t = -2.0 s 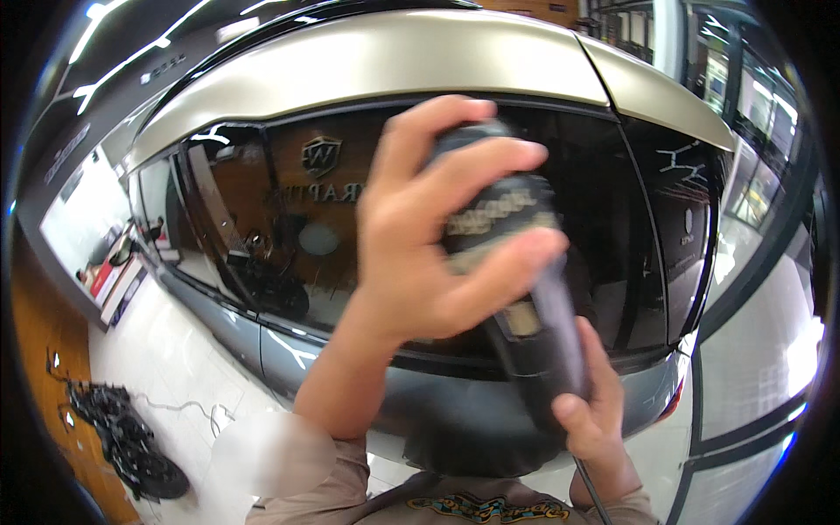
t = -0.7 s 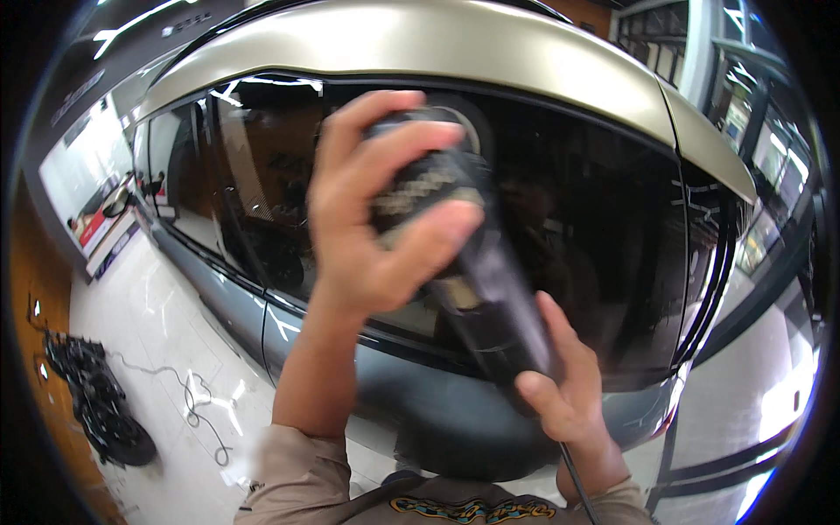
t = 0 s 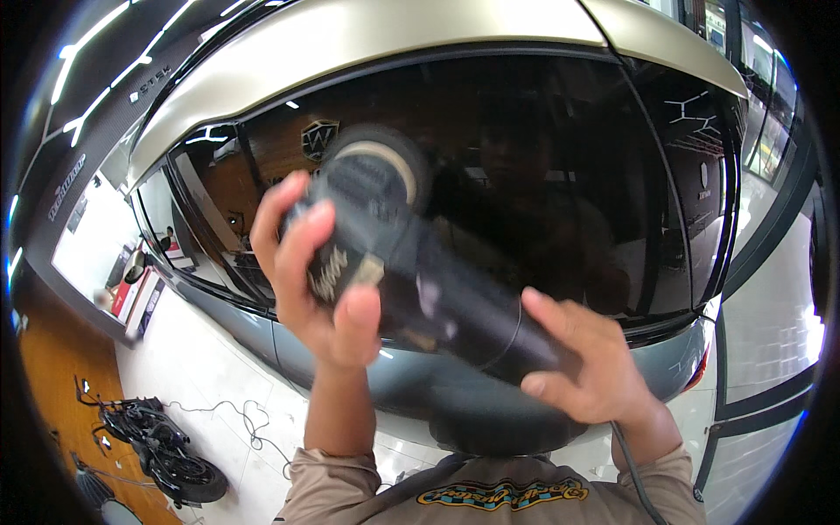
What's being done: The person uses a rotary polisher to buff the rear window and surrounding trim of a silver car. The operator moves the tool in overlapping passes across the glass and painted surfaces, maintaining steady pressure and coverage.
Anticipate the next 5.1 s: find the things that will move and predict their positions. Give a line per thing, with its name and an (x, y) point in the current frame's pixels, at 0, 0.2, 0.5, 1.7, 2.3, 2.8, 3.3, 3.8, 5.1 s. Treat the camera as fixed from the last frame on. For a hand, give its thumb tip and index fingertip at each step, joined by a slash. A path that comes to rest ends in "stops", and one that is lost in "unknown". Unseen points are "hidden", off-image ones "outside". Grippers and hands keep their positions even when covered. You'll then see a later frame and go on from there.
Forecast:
black corded rotary polisher: (413, 282) (460, 360) (480, 308) (496, 356) (641, 317) (696, 297) (652, 249) (692, 303) (666, 360)
left hand: (361, 311)/(325, 213) (390, 393)/(362, 307) (409, 341)/(372, 246) (424, 381)/(390, 311) (602, 351)/(561, 261) (678, 333)/(642, 231) (594, 203)/(522, 98) (706, 327)/(680, 252) (693, 396)/(691, 365)
right hand: (522, 391)/(524, 300) (545, 422)/(541, 351) (564, 397)/(563, 313) (578, 408)/(560, 335) (689, 374)/(680, 298) (721, 365)/(712, 292) (692, 331)/(674, 239) (712, 368)/(710, 304) (711, 394)/(707, 349)

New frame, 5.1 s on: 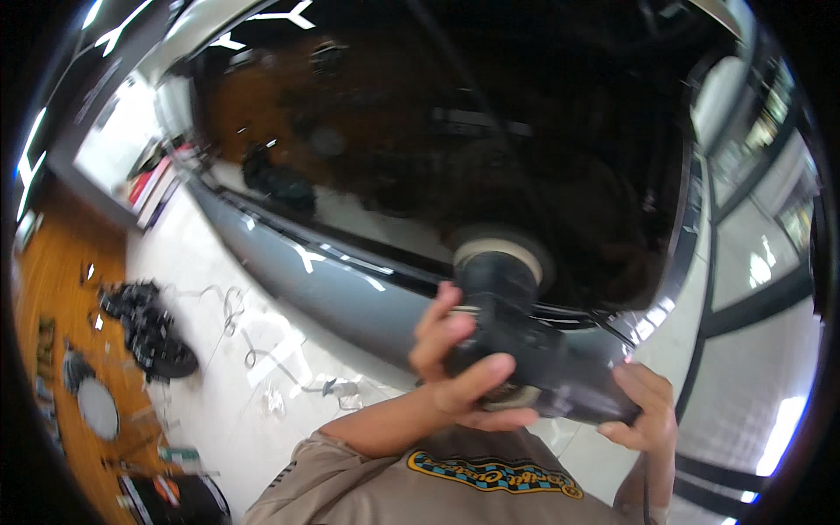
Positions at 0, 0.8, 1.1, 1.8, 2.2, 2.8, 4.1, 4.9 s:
black corded rotary polisher: (528, 352) (302, 250) (465, 281) (255, 178) (340, 156) (356, 155) (343, 130) (282, 125)
left hand: (531, 416)/(509, 366) (256, 270)/(243, 219) (441, 352)/(405, 272) (253, 228)/(234, 164) (311, 292)/(300, 165) (332, 308)/(378, 212) (289, 278)/(349, 169) (252, 254)/(308, 164)
right hand: (594, 433)/(612, 373) (379, 342)/(388, 270) (528, 416)/(573, 336) (284, 268)/(293, 172) (318, 225)/(434, 163) (304, 120)/(404, 9) outside (270, 8)/outside

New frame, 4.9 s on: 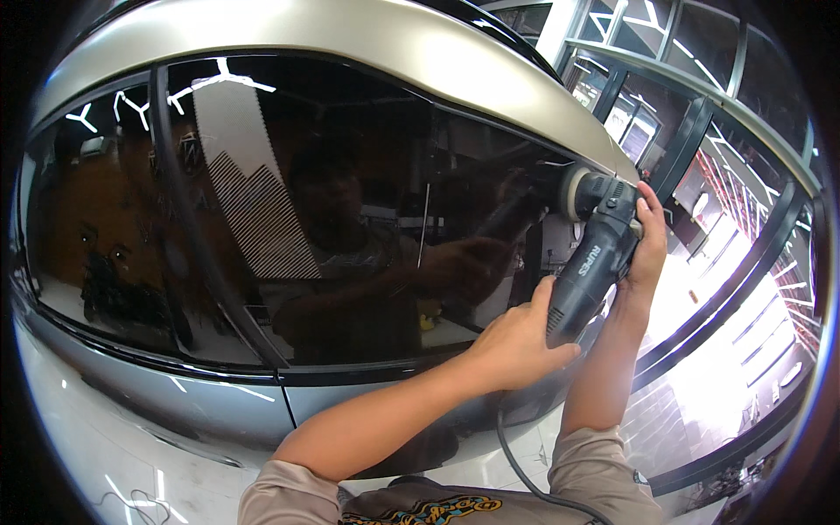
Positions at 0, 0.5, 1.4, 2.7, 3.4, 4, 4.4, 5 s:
black corded rotary polisher: (597, 249) (589, 251) (466, 263) (460, 313) (600, 265) (486, 303) (517, 291) (582, 285)
left hand: (570, 352)/(540, 279) (559, 361)/(528, 284) (442, 396)/(410, 295) (410, 431)/(396, 338) (574, 348)/(553, 283) (453, 420)/(422, 344) (507, 397)/(481, 340) (599, 313)/(608, 270)
right hand: (641, 201)/(634, 181) (634, 201)/(629, 181) (520, 163)/(524, 136) (518, 265)/(531, 234) (642, 227)/(638, 212) (524, 278)/(558, 231) (503, 347)/(567, 271) (566, 347)/(586, 273)

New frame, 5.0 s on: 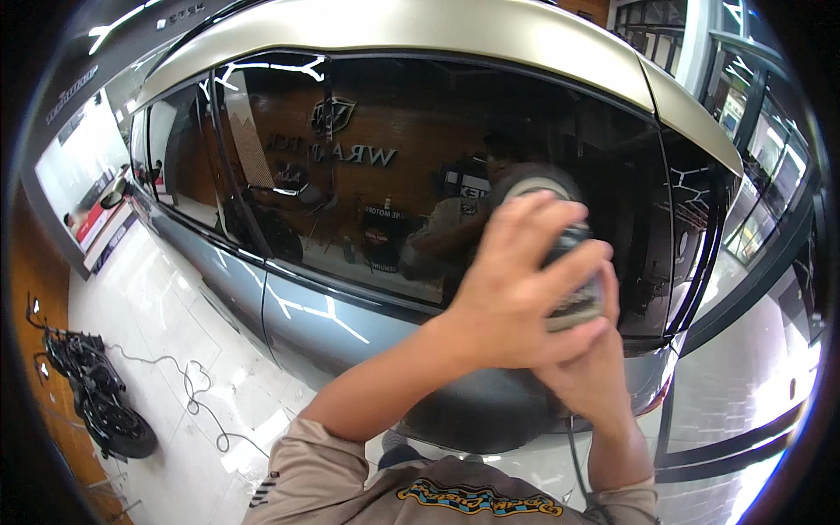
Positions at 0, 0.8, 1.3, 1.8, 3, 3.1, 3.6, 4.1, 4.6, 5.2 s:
black corded rotary polisher: (567, 269) (639, 346) (583, 359) (345, 299) (552, 364) (588, 366) (642, 367) (641, 368) (678, 265) (477, 156)
left hand: (581, 321)/(594, 251) (661, 386)/(669, 336) (600, 393)/(584, 345) (344, 328)/(295, 269) (560, 414)/(528, 347) (603, 413)/(591, 355) (660, 399)/(673, 359) (660, 400)/(670, 363) (697, 277)/(681, 188) (471, 142)/(428, 60)
right hand: (530, 353)/(592, 261) (645, 416)/(661, 358) (614, 419)/(629, 348) (414, 377)/(417, 290) (595, 423)/(601, 356) (625, 422)/(632, 357) (665, 411)/(672, 354) (665, 411)/(670, 356) (696, 340)/(692, 261) (538, 270)/(553, 177)

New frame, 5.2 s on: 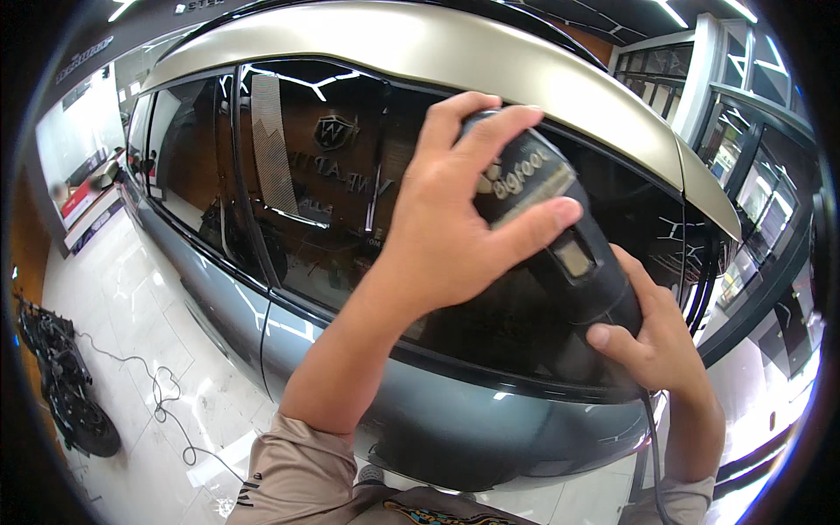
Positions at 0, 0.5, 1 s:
black corded rotary polisher: (551, 223) (484, 319) (581, 359)
left hand: (562, 215)/(527, 117) (499, 358)/(492, 278) (595, 381)/(610, 321)
right hand: (590, 335)/(600, 245) (502, 397)/(531, 324) (581, 415)/(598, 351)

